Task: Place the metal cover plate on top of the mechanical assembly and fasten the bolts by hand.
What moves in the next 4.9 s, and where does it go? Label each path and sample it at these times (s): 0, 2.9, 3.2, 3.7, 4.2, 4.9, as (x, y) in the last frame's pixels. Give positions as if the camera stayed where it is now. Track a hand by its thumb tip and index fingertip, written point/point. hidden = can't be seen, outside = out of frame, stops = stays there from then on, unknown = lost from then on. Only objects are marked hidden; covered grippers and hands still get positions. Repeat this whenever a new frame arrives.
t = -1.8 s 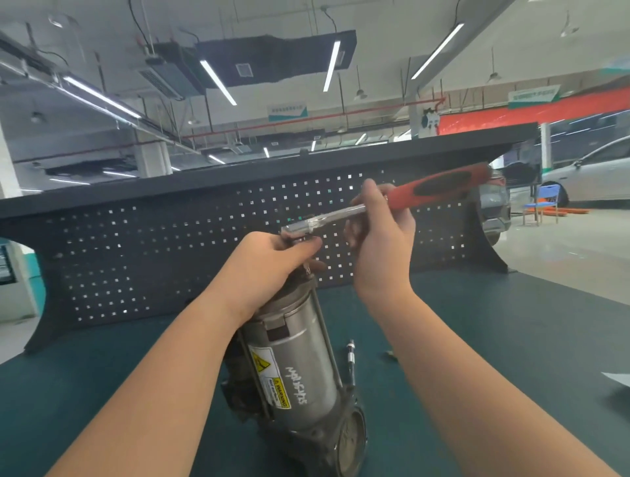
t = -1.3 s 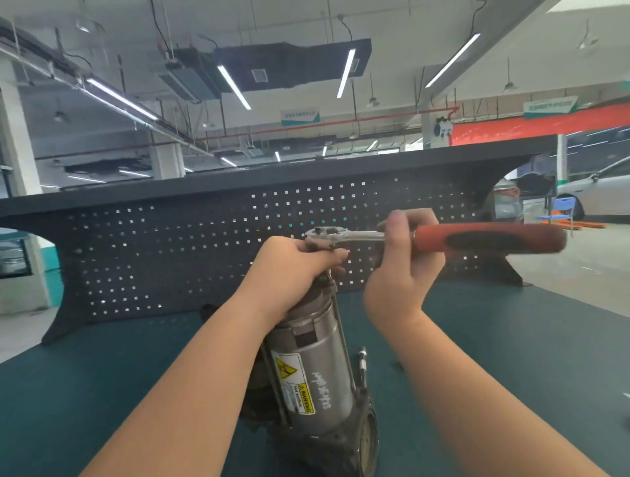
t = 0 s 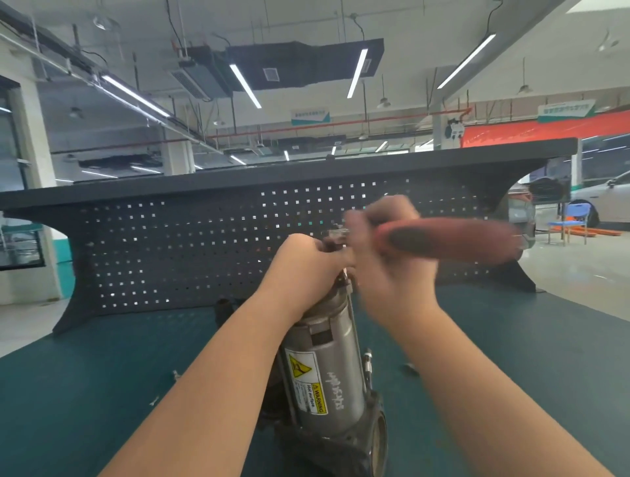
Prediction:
red-handled ratchet wrench: (392, 237) (428, 230) (438, 217) (440, 223) (406, 235) (424, 222)
left hand: (342, 255)/(352, 275) (352, 255)/(358, 269) (355, 248)/(358, 269) (355, 255)/(360, 270) (351, 251)/(349, 271) (328, 274)/(335, 274)
right hand: (347, 209)/(348, 230) (395, 204)/(394, 224) (409, 201)/(403, 219) (416, 194)/(406, 217) (372, 206)/(372, 223) (398, 208)/(396, 221)

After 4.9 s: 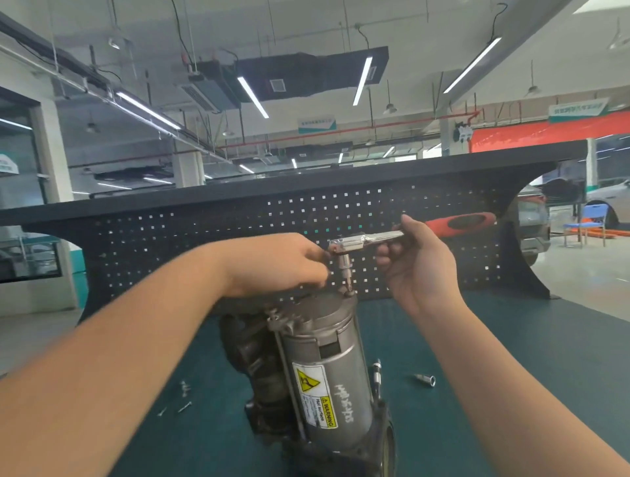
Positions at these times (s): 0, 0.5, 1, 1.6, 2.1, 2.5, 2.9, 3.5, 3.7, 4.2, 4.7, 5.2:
red-handled ratchet wrench: (425, 230) (453, 218) (407, 246) (349, 289) (397, 269) (416, 263) (478, 227) (448, 245) (453, 249) (456, 250) (452, 259) (453, 261)
metal compressor assembly with yellow warning label: (313, 384) (309, 383) (312, 395) (315, 389) (306, 391) (302, 392) (306, 394) (309, 388) (308, 388) (310, 389) (306, 388) (303, 387)
left hand: (328, 284)/(337, 284) (287, 348)/(307, 304) (302, 341)/(309, 289) (318, 374)/(287, 320) (323, 308)/(309, 316) (315, 312)/(328, 305) (341, 297)/(355, 302) (319, 268)/(312, 306) (314, 267)/(330, 311) (311, 264)/(341, 299) (308, 225)/(345, 295) (354, 268)/(300, 308)
right hand: (400, 217)/(396, 230) (430, 192)/(425, 208) (377, 217)/(370, 230) (312, 248)/(307, 254) (372, 241)/(365, 250) (390, 237)/(378, 247) (431, 212)/(415, 225) (406, 233)/(395, 245) (412, 231)/(399, 246) (416, 231)/(401, 245) (419, 226)/(409, 248) (420, 227)/(412, 249)

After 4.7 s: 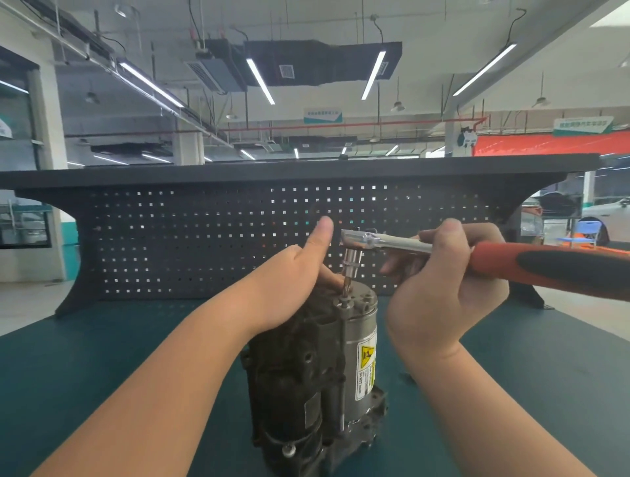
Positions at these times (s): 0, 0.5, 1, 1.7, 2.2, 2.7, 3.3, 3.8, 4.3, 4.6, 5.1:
red-handled ratchet wrench: (482, 259) (483, 261) (464, 266) (466, 236) (471, 268) (452, 275) (418, 297) (419, 296) (425, 285) (452, 236) (446, 234)
left hand: (328, 212)/(358, 288) (376, 260)/(312, 297) (375, 279)/(296, 296) (361, 275)/(360, 281) (361, 283)/(362, 275) (359, 264)/(366, 271) (365, 273)/(366, 285) (369, 272)/(366, 288) (373, 280)/(365, 296) (368, 273)/(357, 288) (362, 271)/(359, 286)
right hand: (449, 222)/(437, 244) (451, 223)/(439, 246) (423, 202)/(412, 249) (404, 209)/(406, 233) (391, 211)/(398, 253) (395, 198)/(381, 248) (364, 238)/(380, 258) (363, 244)/(345, 248) (371, 220)/(386, 256) (421, 205)/(418, 226) (418, 204)/(416, 223)

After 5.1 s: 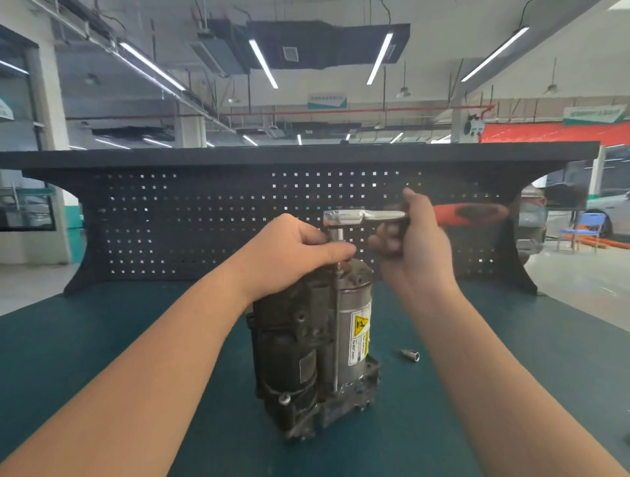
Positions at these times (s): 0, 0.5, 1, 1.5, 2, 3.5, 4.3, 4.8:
red-handled ratchet wrench: (435, 214) (439, 215) (447, 208) (449, 205) (450, 212) (434, 214) (388, 266) (402, 256)
metal compressor assembly with yellow warning label: (312, 346) (315, 345) (317, 345) (317, 345) (318, 342) (318, 343) (324, 343) (326, 342)
left hand: (354, 248)/(352, 262) (360, 242)/(350, 262) (362, 240)/(356, 260) (356, 242)/(357, 256) (358, 241)/(359, 255) (359, 246)/(363, 258) (367, 231)/(350, 274) (367, 235)/(349, 274)
right hand: (410, 186)/(406, 203) (412, 192)/(408, 208) (418, 183)/(406, 208) (413, 180)/(403, 203) (420, 189)/(400, 212) (406, 194)/(388, 214) (364, 218)/(351, 226) (373, 185)/(390, 245)

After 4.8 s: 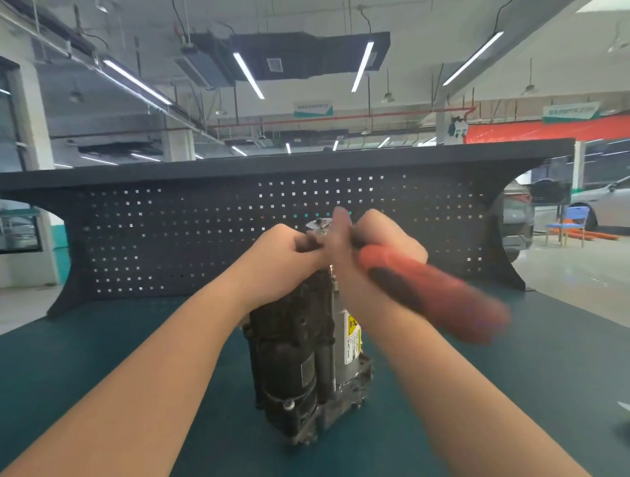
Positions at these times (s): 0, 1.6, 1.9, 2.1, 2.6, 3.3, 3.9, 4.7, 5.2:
red-handled ratchet wrench: (376, 262) hidden (406, 235) (408, 224) (435, 217) (426, 224) (426, 214) (415, 232) (375, 266)
left hand: (344, 242)/(328, 281) (354, 255)/(342, 256) (345, 253)/(332, 250) (340, 252)/(331, 249) (348, 255)/(340, 252) (351, 250)/(342, 247) (350, 251)/(334, 252) (346, 253)/(329, 252) (348, 245)/(331, 256)

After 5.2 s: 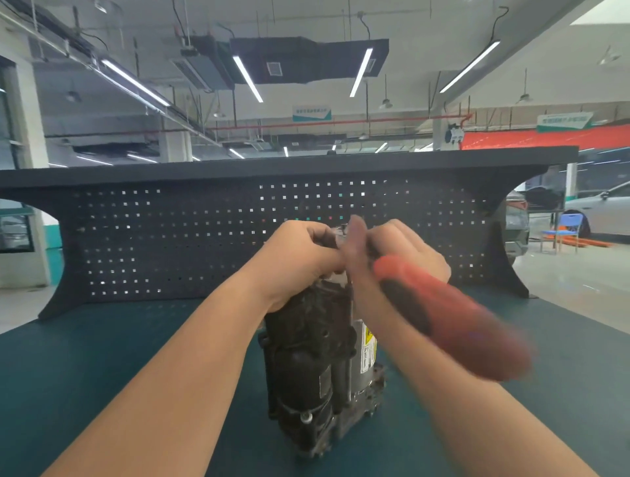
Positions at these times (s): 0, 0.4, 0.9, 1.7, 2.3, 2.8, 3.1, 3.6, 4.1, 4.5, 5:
red-handled ratchet wrench: (396, 273) (441, 238) (438, 232) (456, 218) (431, 235) (430, 235) (453, 231) (429, 226) (462, 226) (425, 256) (405, 262)
metal compressor assembly with yellow warning label: (322, 364) (325, 362) (323, 359) (322, 357) (323, 357) (325, 357) (324, 356) (325, 352) (325, 355) (328, 356) (332, 354)
left hand: (365, 250)/(345, 262) (379, 257)/(365, 259) (378, 250)/(363, 256) (363, 256)/(353, 253) (365, 258)/(354, 252) (367, 258)/(358, 253) (373, 259)/(367, 253) (364, 255)/(348, 273) (378, 244)/(345, 274) (383, 254)/(365, 266) (368, 247)/(365, 276)
right hand: (350, 232)/(342, 266) (393, 199)/(377, 224) (381, 206)/(381, 245) (415, 199)/(396, 221) (398, 215)/(396, 226) (401, 216)/(399, 230) (402, 195)/(387, 229) (390, 209)/(385, 228) (420, 205)/(391, 229) (388, 210)/(364, 239) (365, 199)/(363, 239)

